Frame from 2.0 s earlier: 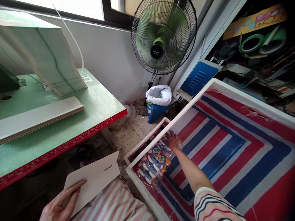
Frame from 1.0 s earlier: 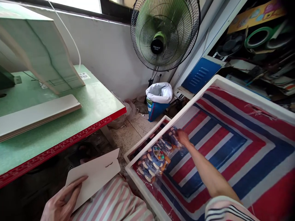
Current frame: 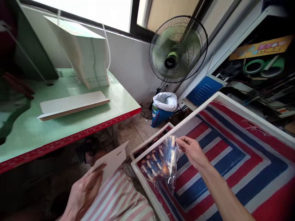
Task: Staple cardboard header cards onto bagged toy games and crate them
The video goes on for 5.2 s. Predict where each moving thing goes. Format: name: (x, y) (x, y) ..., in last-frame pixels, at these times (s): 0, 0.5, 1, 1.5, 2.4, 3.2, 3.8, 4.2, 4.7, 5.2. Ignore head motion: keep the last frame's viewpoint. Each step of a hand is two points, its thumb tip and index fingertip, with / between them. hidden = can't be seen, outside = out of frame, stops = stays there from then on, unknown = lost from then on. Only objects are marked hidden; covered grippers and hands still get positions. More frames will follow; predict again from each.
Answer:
bagged blue toy game with orange hammer: (171, 160) (89, 183) outside outside outside outside outside outside outside outside
printed cardboard header card: (108, 165) (78, 181) (66, 204) outside outside outside outside outside outside outside
left hand: (104, 176)/(107, 166) (71, 209)/(80, 190) outside outside outside outside unknown
right hand: (176, 141)/(177, 145) (105, 160)/(111, 164) (88, 179)/(91, 171) (86, 182)/(87, 172) (75, 193)/(78, 191) (61, 191)/(64, 198) outside/(12, 217) outside outside outside/(19, 211)

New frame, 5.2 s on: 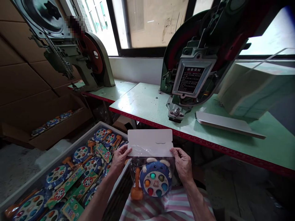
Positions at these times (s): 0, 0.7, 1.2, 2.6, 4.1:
bagged blue toy game with orange hammer: (154, 179) (154, 179) (156, 179) (156, 178) (188, 138)
printed cardboard header card: (150, 143) (152, 142) (152, 144) (153, 148) (194, 111)
left hand: (133, 148)/(133, 146) (135, 147)/(135, 145) (133, 148)/(132, 140) (137, 152)/(135, 148) (176, 103)/(170, 102)
right hand: (172, 149)/(170, 152) (173, 147)/(174, 152) (173, 148)/(173, 140) (173, 149)/(175, 150) (220, 115)/(226, 119)

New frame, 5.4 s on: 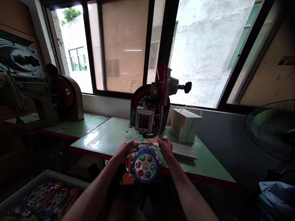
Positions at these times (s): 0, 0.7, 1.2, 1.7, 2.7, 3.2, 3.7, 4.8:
bagged blue toy game with orange hammer: (145, 165) (129, 166) (129, 196) outside outside hidden hidden hidden
printed cardboard header card: (143, 139) (128, 140) (124, 158) (111, 189) outside hidden outside hidden
printed cardboard header card: (183, 150) (183, 150) (183, 150) (183, 150) (183, 150) (183, 150) (183, 150) (171, 146)
left hand: (135, 140)/(136, 145) (121, 142)/(121, 145) (116, 161)/(118, 169) outside outside unknown

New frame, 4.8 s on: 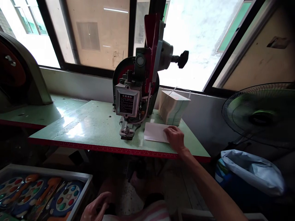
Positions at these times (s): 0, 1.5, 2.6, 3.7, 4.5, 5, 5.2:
printed cardboard header card: (158, 132) (129, 196) (161, 210) (129, 188) (120, 197) (109, 194) (106, 197)
bagged blue toy game with orange hammer: hidden outside (191, 220) (133, 213) outside outside outside
left hand: (110, 200)/(112, 195) (117, 199)/(117, 195) outside/(158, 203) (129, 212)/(126, 201) (105, 210)/(112, 220) (74, 210)/(85, 214) (73, 216)/(84, 218)
right hand: (167, 131)/(164, 133) outside (222, 212)/(218, 198) (135, 193)/(130, 197) (133, 213)/(131, 216) (131, 179)/(129, 177) (128, 176)/(124, 179)

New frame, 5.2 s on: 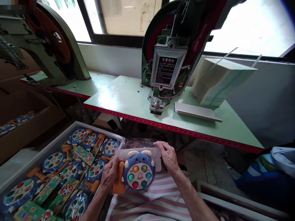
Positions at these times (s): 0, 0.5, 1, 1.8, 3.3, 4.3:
printed cardboard header card: (139, 154) (129, 147) (124, 141) (130, 136) (131, 142) (132, 141)
bagged blue toy game with orange hammer: (138, 172) (135, 171) (131, 170) (134, 170) (135, 169) (136, 169)
left hand: (119, 158)/(125, 162) (110, 149)/(115, 152) (107, 147)/(110, 144) (111, 146)/(112, 142) (110, 146)/(111, 144) (114, 147)/(114, 143)
right hand: (158, 143)/(153, 145) (150, 139)/(146, 141) (148, 138)/(145, 142) (150, 138)/(149, 139) (152, 139)/(152, 140) (151, 139)/(152, 138)

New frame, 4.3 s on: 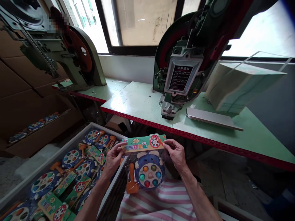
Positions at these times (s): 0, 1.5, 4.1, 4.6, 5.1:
printed cardboard header card: (144, 144) (184, 107) (106, 120) (95, 145) hidden
bagged blue toy game with orange hammer: (148, 172) (180, 132) (111, 146) (111, 151) hidden
left hand: (127, 148)/(127, 144) (167, 102)/(162, 101) (102, 123)/(103, 127) (95, 149)/(99, 150) unknown
right hand: (163, 144)/(164, 143) (206, 110)/(209, 112) (154, 136)/(151, 138) (152, 154)/(151, 157) (154, 158)/(154, 162)

